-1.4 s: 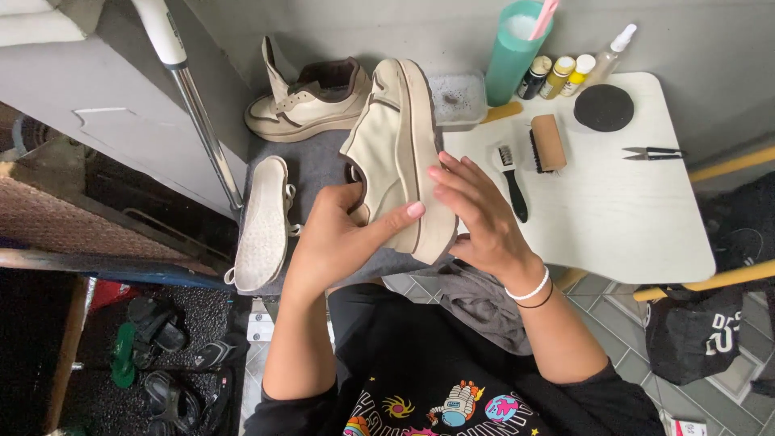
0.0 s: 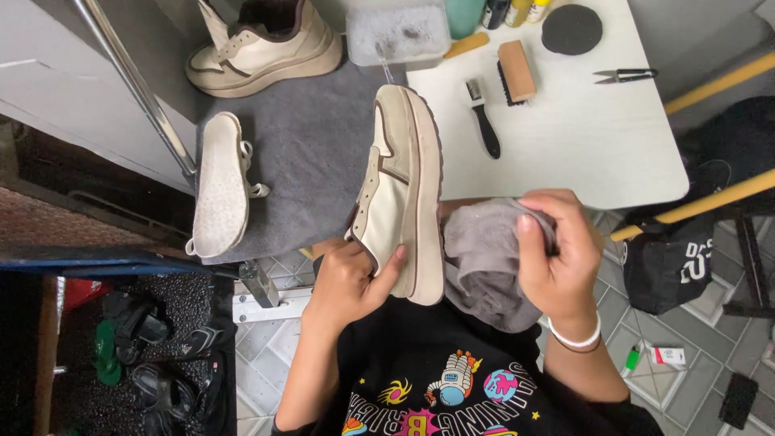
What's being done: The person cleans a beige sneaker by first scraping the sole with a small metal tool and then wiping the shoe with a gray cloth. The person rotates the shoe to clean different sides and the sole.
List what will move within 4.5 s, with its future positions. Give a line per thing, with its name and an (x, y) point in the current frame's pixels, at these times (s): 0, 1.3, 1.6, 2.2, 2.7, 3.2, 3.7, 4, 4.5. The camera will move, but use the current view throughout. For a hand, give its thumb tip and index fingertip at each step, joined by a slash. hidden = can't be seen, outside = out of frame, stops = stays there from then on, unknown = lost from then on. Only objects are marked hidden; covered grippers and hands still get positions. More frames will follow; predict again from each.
beige platform sneaker: (400, 194) (405, 150) (405, 142) (363, 154) (352, 156) stops
gray cleaning cloth: (494, 260) (471, 268) (485, 245) (467, 232) (445, 221) (416, 210) (409, 203) (409, 212) (406, 210)
left hand: (400, 251)/(362, 290) (402, 213)/(378, 254) (400, 207)/(374, 249) (360, 198)/(346, 236) (351, 190)/(344, 225) (356, 192)/(341, 227) (361, 188)/(346, 226) stops
right hand: (526, 214)/(522, 203) (464, 253)/(461, 242) (519, 221)/(517, 206) (486, 185)/(487, 170) (480, 168)/(465, 164) (377, 134)/(366, 135) (367, 134)/(364, 141) (370, 163)/(368, 171) (367, 146)/(367, 153)

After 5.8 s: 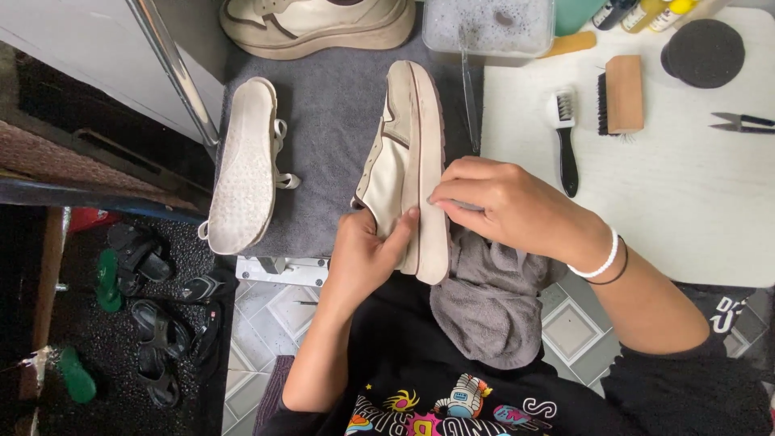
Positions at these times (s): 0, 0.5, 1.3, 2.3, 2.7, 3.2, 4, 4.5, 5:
beige platform sneaker: (407, 170) (413, 170) (396, 178) (424, 202) (425, 228) (423, 220) stops
gray cleaning cloth: (488, 297) (495, 288) (499, 277) (524, 304) (520, 300) (514, 286) (508, 289) stops
left hand: (408, 211)/(387, 254) (411, 211)/(384, 255) (375, 194)/(342, 225) (462, 188)/(423, 115) (471, 213)/(457, 111) (460, 209)/(463, 105) (451, 213)/(465, 120) (447, 214)/(457, 127) (444, 211)/(457, 130)
right hand: (440, 200)/(433, 205) (453, 123)/(447, 121) (537, 181)/(530, 179) (574, 242)/(583, 235) (516, 210)/(515, 205) (494, 189)/(487, 188) (488, 192)/(479, 186) (490, 186)/(472, 189) (472, 200)/(462, 208)

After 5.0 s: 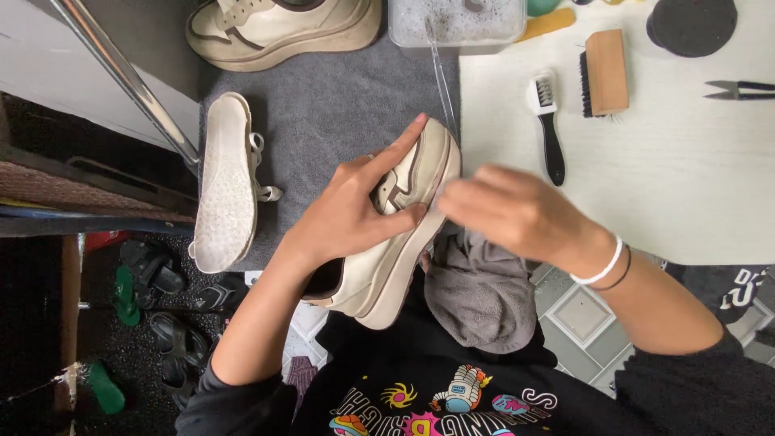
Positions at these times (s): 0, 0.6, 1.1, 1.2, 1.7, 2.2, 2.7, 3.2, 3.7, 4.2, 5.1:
beige platform sneaker: (390, 228) (388, 226) (391, 229) (387, 229) (388, 227) (385, 228) (382, 227) (385, 227) (381, 230) (379, 236) (375, 251)
gray cleaning cloth: (481, 288) (480, 285) (480, 298) (479, 286) (479, 287) (479, 282) (475, 280) (479, 304) stops
left hand: (416, 214)/(423, 130) (413, 213)/(422, 129) (413, 214)/(417, 130) (416, 211)/(423, 125) (415, 212)/(419, 129) (407, 214)/(412, 130) (410, 211)/(412, 124) (407, 212)/(410, 127) (406, 214)/(411, 127) (406, 216)/(406, 130) (413, 229)/(410, 134)
right hand: (446, 200)/(437, 208) (458, 179)/(448, 185) (432, 227)/(430, 236) (466, 179)/(452, 182) (453, 191)/(434, 199) (470, 166)/(450, 172) (465, 158)/(449, 164) (426, 236)/(425, 242) (432, 225)/(427, 232) (462, 177)/(446, 178) (465, 177)/(445, 184)

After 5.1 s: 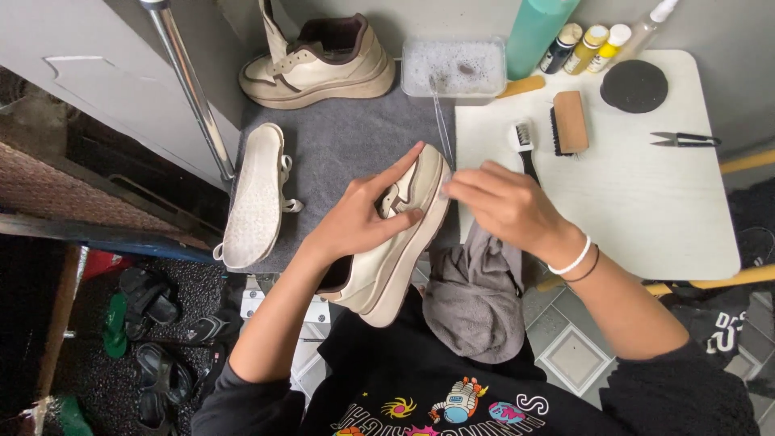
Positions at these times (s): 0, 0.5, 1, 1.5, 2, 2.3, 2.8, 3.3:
right hand: (460, 185)/(444, 191) (452, 174)/(441, 175) (458, 170)/(453, 167) (443, 208)/(428, 203) (441, 190)/(431, 188) (442, 186)/(433, 184) (448, 190)/(452, 195) (450, 193)/(442, 195)

